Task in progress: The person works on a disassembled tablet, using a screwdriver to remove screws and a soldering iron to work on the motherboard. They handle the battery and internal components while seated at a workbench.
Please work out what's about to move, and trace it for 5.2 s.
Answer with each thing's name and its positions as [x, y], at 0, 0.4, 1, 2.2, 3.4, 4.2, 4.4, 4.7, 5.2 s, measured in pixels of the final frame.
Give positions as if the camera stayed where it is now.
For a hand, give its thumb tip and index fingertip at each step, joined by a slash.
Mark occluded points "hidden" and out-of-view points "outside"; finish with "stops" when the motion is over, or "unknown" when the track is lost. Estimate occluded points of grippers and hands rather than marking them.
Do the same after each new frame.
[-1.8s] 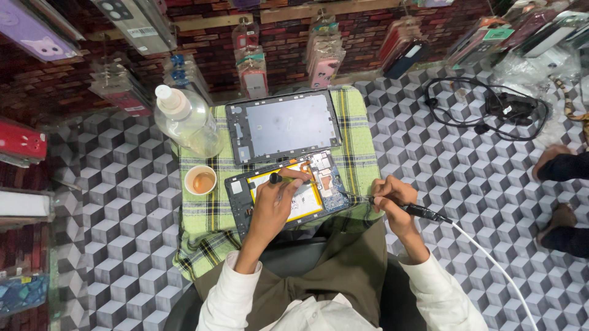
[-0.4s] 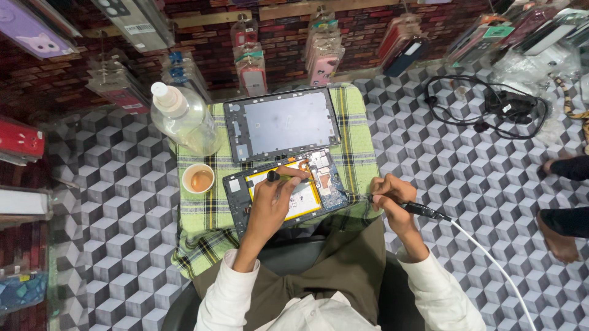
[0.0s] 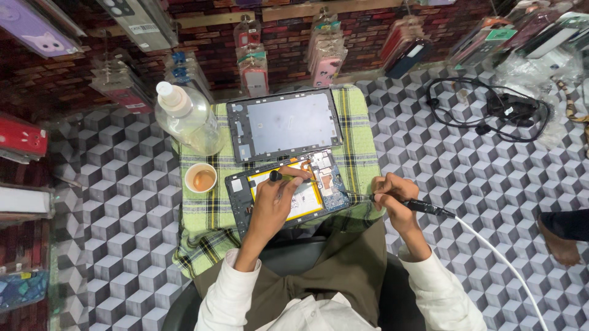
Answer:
green and black screwdriver: [283, 177] [284, 177] [284, 178] [281, 180] [237, 164] [244, 162] [245, 161] [271, 164] [291, 167]
left hand: [298, 179]/[304, 176] [298, 179]/[304, 176] [298, 179]/[303, 176] [294, 178]/[298, 169] [248, 164]/[229, 142] [246, 162]/[237, 138] [248, 162]/[238, 138] [273, 169]/[258, 141] [295, 170]/[285, 146]
right hand: [379, 197]/[386, 199] [381, 197]/[386, 198] [381, 198]/[384, 198] [382, 195]/[386, 195] [381, 194]/[387, 196] [382, 194]/[387, 195] [382, 194]/[387, 196] [382, 193]/[387, 196] [390, 180]/[393, 177]

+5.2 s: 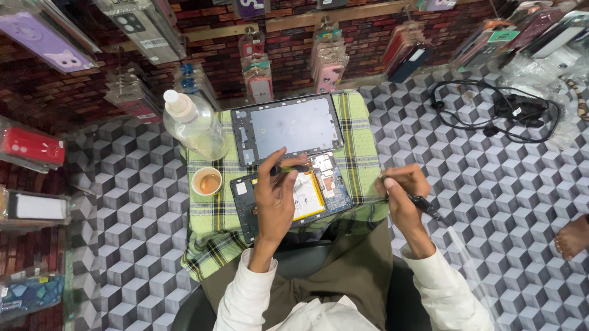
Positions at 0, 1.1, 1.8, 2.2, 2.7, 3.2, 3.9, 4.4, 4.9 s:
black soldering iron with white cord: [411, 197] [370, 178] [376, 175] stops
green and black screwdriver: [291, 169] [301, 175] [303, 174] [303, 174] [303, 175] [300, 174] [303, 177] [304, 177] [308, 180]
left hand: [295, 172]/[285, 149] [304, 178]/[292, 157] [304, 177]/[288, 157] [306, 178]/[289, 158] [306, 178]/[288, 161] [303, 178]/[284, 161] [308, 179]/[288, 162] [309, 180]/[289, 165] [315, 183]/[294, 165]
right hand: [390, 182]/[392, 179] [338, 174]/[341, 166] [346, 170]/[353, 162] [348, 170]/[354, 163] [352, 168]/[360, 160] [351, 170]/[360, 160] [352, 169]/[362, 162] stops

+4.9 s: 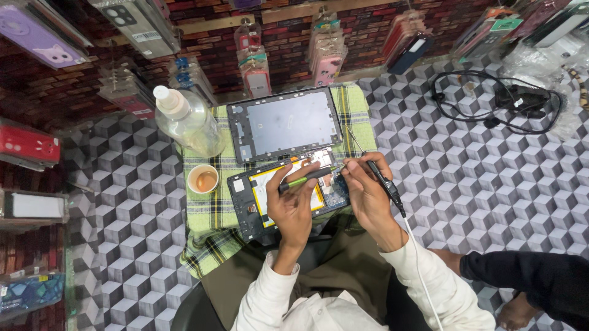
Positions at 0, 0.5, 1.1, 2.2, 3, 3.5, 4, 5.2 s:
black soldering iron with white cord: [378, 174] [377, 173] [377, 172] [381, 173] [385, 184] [383, 183] [382, 183] [366, 172]
green and black screwdriver: [306, 178] [304, 179] [301, 178] [301, 178] [289, 170] [293, 164] [296, 165] [281, 171]
left hand: [313, 181]/[291, 163] [310, 181]/[288, 164] [305, 181]/[284, 164] [307, 181]/[286, 163] [287, 173]/[277, 154] [294, 167]/[291, 144] [298, 167]/[297, 145] [278, 173]/[268, 159]
right hand: [354, 165]/[363, 159] [353, 166]/[360, 159] [351, 166]/[358, 157] [352, 168]/[361, 157] [368, 173]/[363, 161] [367, 171]/[362, 160] [365, 172]/[361, 161] [333, 165]/[340, 158]

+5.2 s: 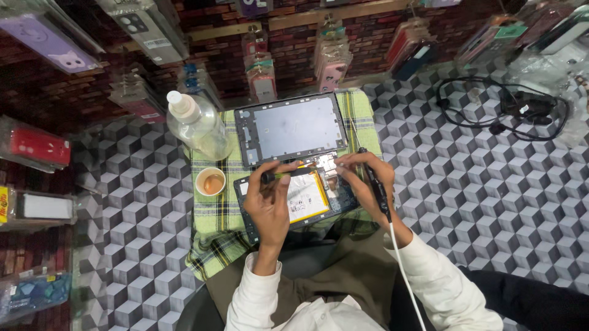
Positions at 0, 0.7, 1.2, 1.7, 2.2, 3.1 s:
black soldering iron with white cord: [372, 177] [404, 184] [398, 186] [401, 186] [393, 198] [392, 204]
green and black screwdriver: [288, 174] [301, 177] [301, 175] stops
left hand: [285, 175]/[276, 162] [300, 181]/[293, 163] [305, 177]/[300, 157] [313, 179]/[304, 157] [313, 179]/[304, 157] [311, 178]/[299, 153]
right hand: [339, 169]/[346, 162] [381, 175]/[371, 161] [372, 183]/[373, 177] [377, 190]/[404, 160] [372, 198]/[377, 192] [373, 199]/[377, 197]

